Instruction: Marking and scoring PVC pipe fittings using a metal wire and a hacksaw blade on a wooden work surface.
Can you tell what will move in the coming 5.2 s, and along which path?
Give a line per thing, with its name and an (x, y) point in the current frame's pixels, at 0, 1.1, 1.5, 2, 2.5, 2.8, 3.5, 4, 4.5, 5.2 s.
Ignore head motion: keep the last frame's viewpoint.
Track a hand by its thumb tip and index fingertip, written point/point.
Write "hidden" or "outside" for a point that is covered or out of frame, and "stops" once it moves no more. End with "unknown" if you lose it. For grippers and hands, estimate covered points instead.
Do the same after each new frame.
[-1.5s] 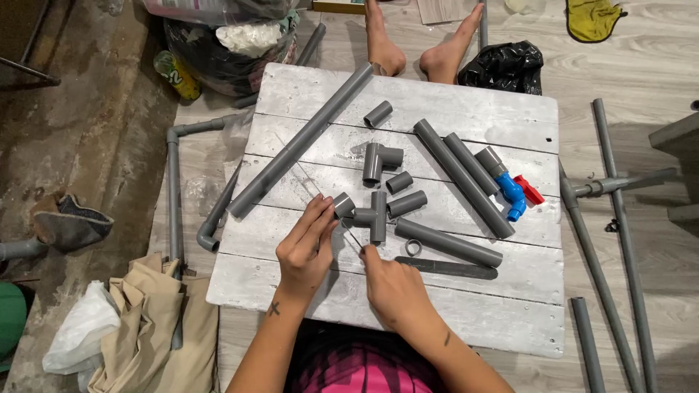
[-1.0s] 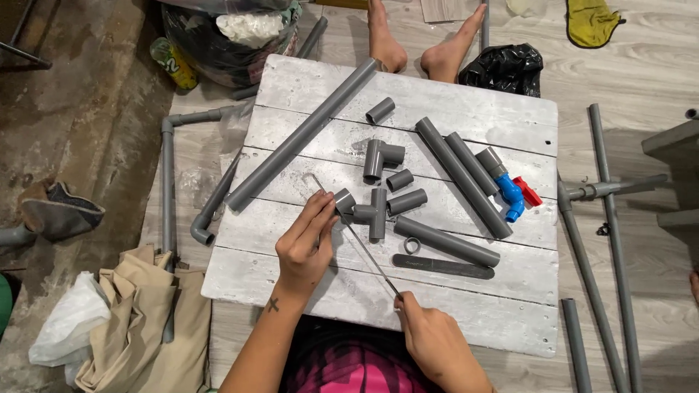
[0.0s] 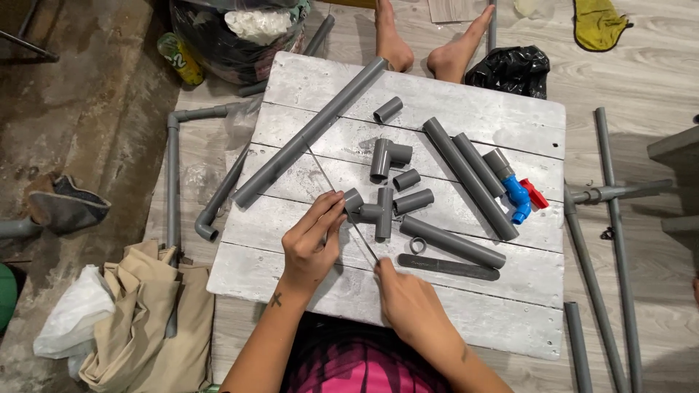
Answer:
thin metal hacksaw blade: (342, 204) (335, 193) (359, 230) (332, 186) (334, 188) (349, 215) (340, 198) (331, 181) (358, 229) (350, 215)
right hand: (378, 280)/(384, 272) (367, 259)/(375, 253) (392, 305)/(400, 299) (366, 259)/(374, 252) (366, 259)/(374, 252) (380, 282)/(386, 279) (375, 269)/(379, 261) (363, 250)/(370, 247) (390, 295)/(395, 295) (379, 283)/(387, 277)

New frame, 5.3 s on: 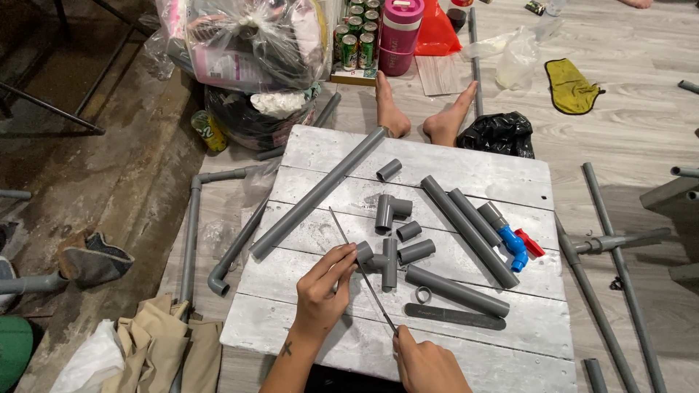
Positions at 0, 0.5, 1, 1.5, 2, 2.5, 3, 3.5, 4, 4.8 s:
thin metal hacksaw blade: (365, 274) (342, 235) (346, 239) (367, 274) (343, 233) (377, 285) (349, 242) (360, 254) (379, 289) (377, 290)
right hand: (398, 347)/(403, 341) (376, 304)/(383, 297) (378, 309)/(385, 297) (401, 348)/(406, 340) (375, 299)/(384, 296) (416, 357)/(425, 358) (386, 311)/(392, 301) (397, 324)/(403, 314) (416, 365)/(423, 358) (415, 365)/(420, 352)

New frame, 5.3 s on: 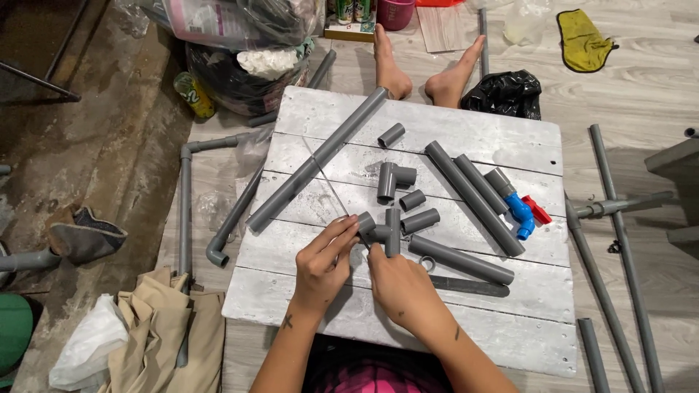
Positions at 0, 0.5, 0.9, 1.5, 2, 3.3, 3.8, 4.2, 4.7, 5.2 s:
thin metal hacksaw blade: (337, 198) (366, 243) (357, 229) (337, 200) (364, 246) (357, 237) (336, 200) (370, 253) (342, 205) (374, 257)
right hand: (374, 266)/(381, 265) (401, 314)/(407, 299) (391, 300)/(397, 289) (372, 267)/(378, 267) (401, 315)/(405, 315) (390, 310)/(398, 310) (370, 271)/(378, 270) (404, 327)/(409, 326) (373, 275)/(380, 272) (413, 329)/(413, 326)

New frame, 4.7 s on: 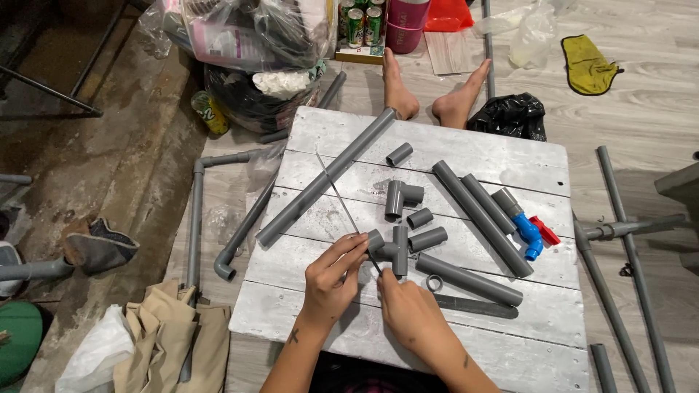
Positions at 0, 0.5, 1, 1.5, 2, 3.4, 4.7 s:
thin metal hacksaw blade: (351, 218) (381, 271) (349, 222) (359, 236) (383, 278) (385, 287) (363, 255)
right hand: (380, 288)/(387, 286) (419, 345)/(420, 342) (381, 295)/(388, 285) (390, 308)/(398, 304) (421, 354)/(427, 352) (424, 369)/(431, 369) (401, 339)/(406, 330)

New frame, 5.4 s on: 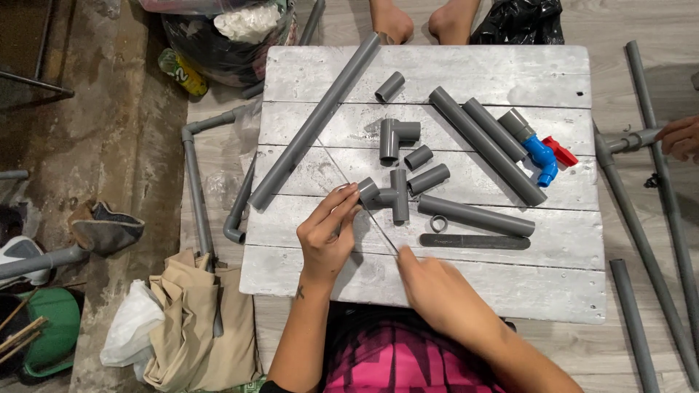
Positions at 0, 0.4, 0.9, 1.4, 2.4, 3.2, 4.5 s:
thin metal hacksaw blade: (358, 199) (361, 197) (388, 234) (336, 168) (379, 222) (380, 221) (363, 200)
right hand: (405, 272)/(410, 266) (409, 274)/(419, 272) (432, 308)/(443, 307) (389, 236)/(390, 240) (423, 299)/(431, 294) (424, 297)/(434, 296) (415, 276)/(414, 270)

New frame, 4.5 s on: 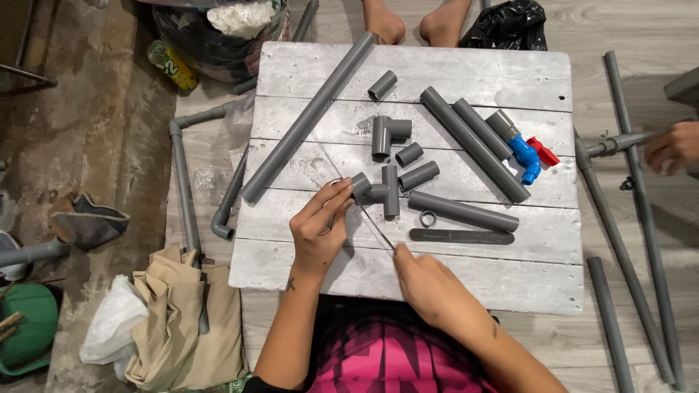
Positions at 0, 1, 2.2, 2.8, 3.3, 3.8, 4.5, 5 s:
thin metal hacksaw blade: (354, 194) (358, 196) (332, 159) (355, 193) (353, 187) (334, 160) (348, 180) (329, 154)
right hand: (404, 269)/(403, 264) (399, 271)/(406, 269) (379, 230)/(381, 233) (397, 269)/(399, 266) (389, 261)/(394, 260) (374, 231)/(381, 232) (386, 248)/(393, 252) (371, 220)/(376, 226)

